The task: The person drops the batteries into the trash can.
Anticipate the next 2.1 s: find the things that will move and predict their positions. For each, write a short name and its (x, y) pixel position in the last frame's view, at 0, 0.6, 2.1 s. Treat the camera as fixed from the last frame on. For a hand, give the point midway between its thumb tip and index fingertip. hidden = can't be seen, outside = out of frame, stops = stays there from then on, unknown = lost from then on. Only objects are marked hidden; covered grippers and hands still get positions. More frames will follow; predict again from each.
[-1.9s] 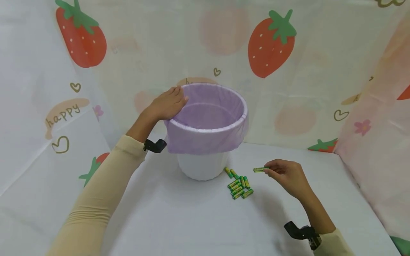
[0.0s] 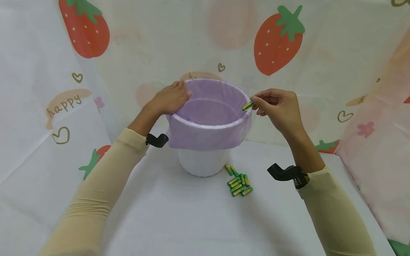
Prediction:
green and yellow battery: (249, 106) (228, 103) hidden
right hand: (246, 101) (227, 101) (225, 106)

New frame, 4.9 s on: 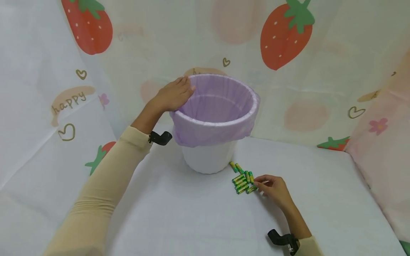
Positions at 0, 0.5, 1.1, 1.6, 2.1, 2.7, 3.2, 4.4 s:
green and yellow battery: (252, 189) (251, 189) (251, 190) (252, 193) (251, 192) (251, 192) (251, 194) (261, 177)
right hand: (249, 179) (248, 181) (247, 185) (248, 187) (247, 188) (246, 188) (246, 189) (255, 174)

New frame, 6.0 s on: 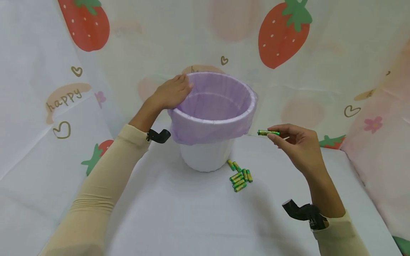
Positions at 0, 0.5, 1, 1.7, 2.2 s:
green and yellow battery: (268, 133) (259, 110) (241, 99) (224, 95) hidden
right hand: (262, 134) (252, 112) (235, 102) (219, 97) (224, 101)

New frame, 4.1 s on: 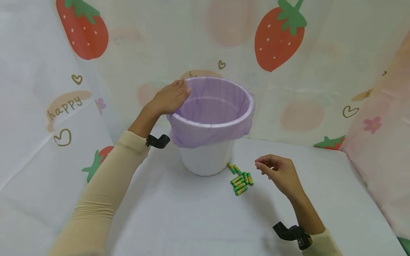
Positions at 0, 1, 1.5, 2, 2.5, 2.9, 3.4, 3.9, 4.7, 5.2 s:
green and yellow battery: (250, 179) (250, 179) (250, 179) (250, 179) (251, 178) (253, 179) (254, 179) (255, 178) (259, 169) (261, 164)
right hand: (250, 161) (250, 175) (251, 177) (248, 174) (247, 175) (249, 176) (250, 177) (250, 177) (253, 167) (256, 163)

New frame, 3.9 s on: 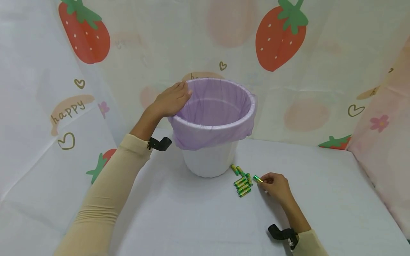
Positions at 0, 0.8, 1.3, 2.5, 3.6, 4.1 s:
green and yellow battery: (258, 179) (262, 170) (264, 166) (258, 139) (235, 105) (221, 101)
right hand: (254, 178) (256, 168) (259, 164) (254, 140) (230, 108) (217, 103)

